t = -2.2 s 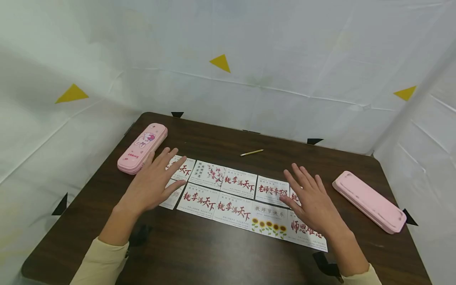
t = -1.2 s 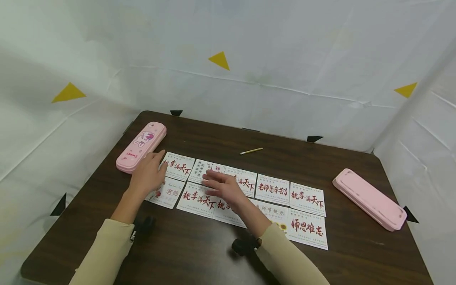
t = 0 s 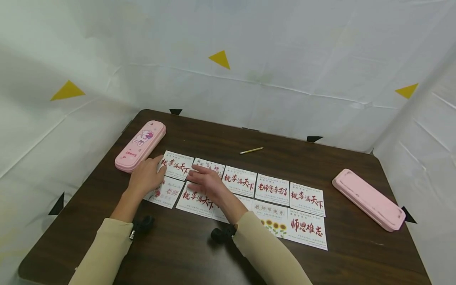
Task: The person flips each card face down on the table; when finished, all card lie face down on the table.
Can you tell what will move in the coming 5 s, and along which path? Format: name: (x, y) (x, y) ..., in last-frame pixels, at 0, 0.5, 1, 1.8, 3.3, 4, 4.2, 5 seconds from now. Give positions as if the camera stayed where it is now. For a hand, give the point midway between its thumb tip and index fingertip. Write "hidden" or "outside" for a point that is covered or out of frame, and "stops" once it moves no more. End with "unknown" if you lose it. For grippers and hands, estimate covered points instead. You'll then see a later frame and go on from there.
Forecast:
left hand: (167, 160) (168, 160) (170, 159) (165, 154) (166, 156) (168, 159) (168, 158) (194, 163)
right hand: (196, 169) (194, 169) (194, 168) (194, 167) (194, 167) (191, 168) (192, 168) (218, 172)

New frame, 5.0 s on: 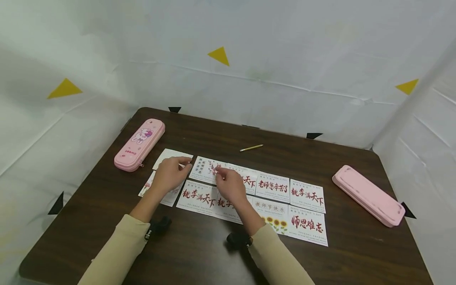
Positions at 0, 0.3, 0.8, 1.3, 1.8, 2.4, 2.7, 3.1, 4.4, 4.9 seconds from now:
white greeting card with pink blossoms: (207, 170) (206, 169) (206, 170) (206, 169) (205, 168) (205, 161) (205, 160) (203, 164) (200, 167) (200, 167)
left hand: (195, 161) (196, 164) (196, 164) (196, 162) (196, 162) (192, 156) (193, 154) (191, 154) (197, 158) (224, 172)
right hand: (218, 170) (214, 172) (222, 169) (223, 169) (224, 170) (223, 164) (223, 162) (221, 166) (226, 168) (250, 177)

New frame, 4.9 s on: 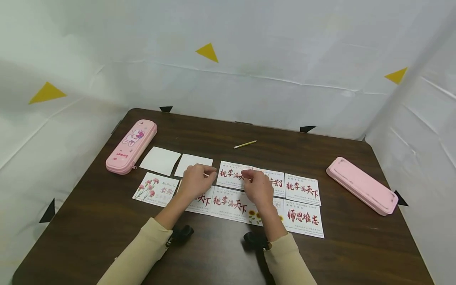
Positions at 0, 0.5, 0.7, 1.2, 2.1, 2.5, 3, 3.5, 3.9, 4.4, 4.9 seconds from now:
white greeting card with red calligraphy 桃李满天下: (234, 176) (232, 175) (232, 175) (232, 174) (230, 171) (231, 165) (230, 170) (229, 173) stops
left hand: (218, 170) (220, 170) (220, 170) (220, 167) (217, 165) (217, 164) (216, 163) (217, 167) (218, 169) (229, 167) (252, 175)
right hand: (245, 174) (249, 173) (249, 174) (249, 173) (250, 171) (249, 168) (246, 172) (247, 174) (247, 173) (273, 173) (275, 178)

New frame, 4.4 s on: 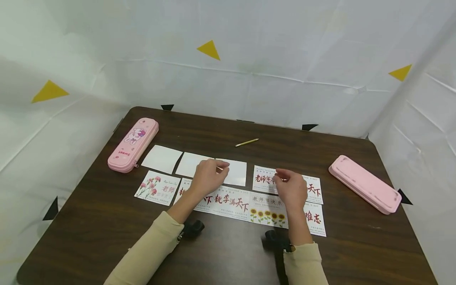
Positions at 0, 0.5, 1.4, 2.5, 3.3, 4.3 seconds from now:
white greeting card with red calligraphy 老师您辛苦了: (270, 180) (268, 180) (267, 180) (269, 171) (269, 172) (264, 176)
left hand: (230, 166) (253, 174) (254, 173) (252, 166) (253, 161) (251, 168)
right hand: (275, 172) (277, 177) (286, 176) (286, 174) (286, 170) (282, 176)

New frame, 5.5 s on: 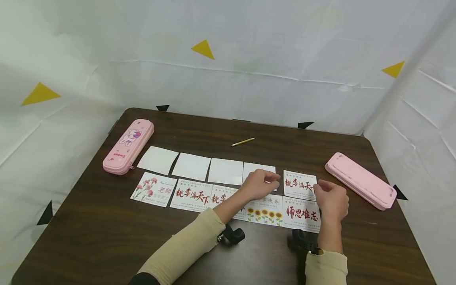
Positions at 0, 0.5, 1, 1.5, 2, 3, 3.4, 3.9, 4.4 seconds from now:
left hand: (278, 178) (289, 182) (288, 182) (285, 178) (286, 173) (282, 169) (284, 172) (285, 174) (291, 201)
right hand: (316, 181) (317, 186) (317, 187) (318, 187) (317, 180) (316, 178) (314, 179) (313, 179) (315, 204)

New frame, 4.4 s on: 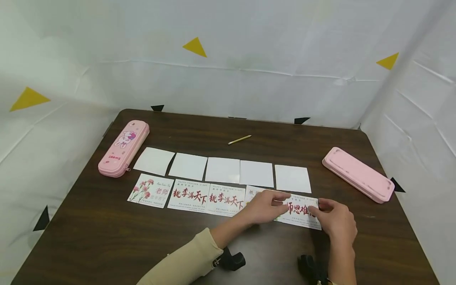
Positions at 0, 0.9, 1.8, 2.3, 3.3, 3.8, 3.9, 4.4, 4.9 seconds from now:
white greeting card with red calligraphy 师恩难忘: (300, 211) (305, 211) (305, 211) (306, 212) (314, 203) (309, 203) (308, 205) (307, 209) (305, 210)
left hand: (288, 198) (288, 203) (289, 202) (286, 200) (290, 203) (289, 202) (289, 203) (289, 210) (289, 210)
right hand: (313, 200) (325, 205) (325, 205) (324, 207) (322, 202) (322, 203) (322, 203) (322, 207) (322, 208)

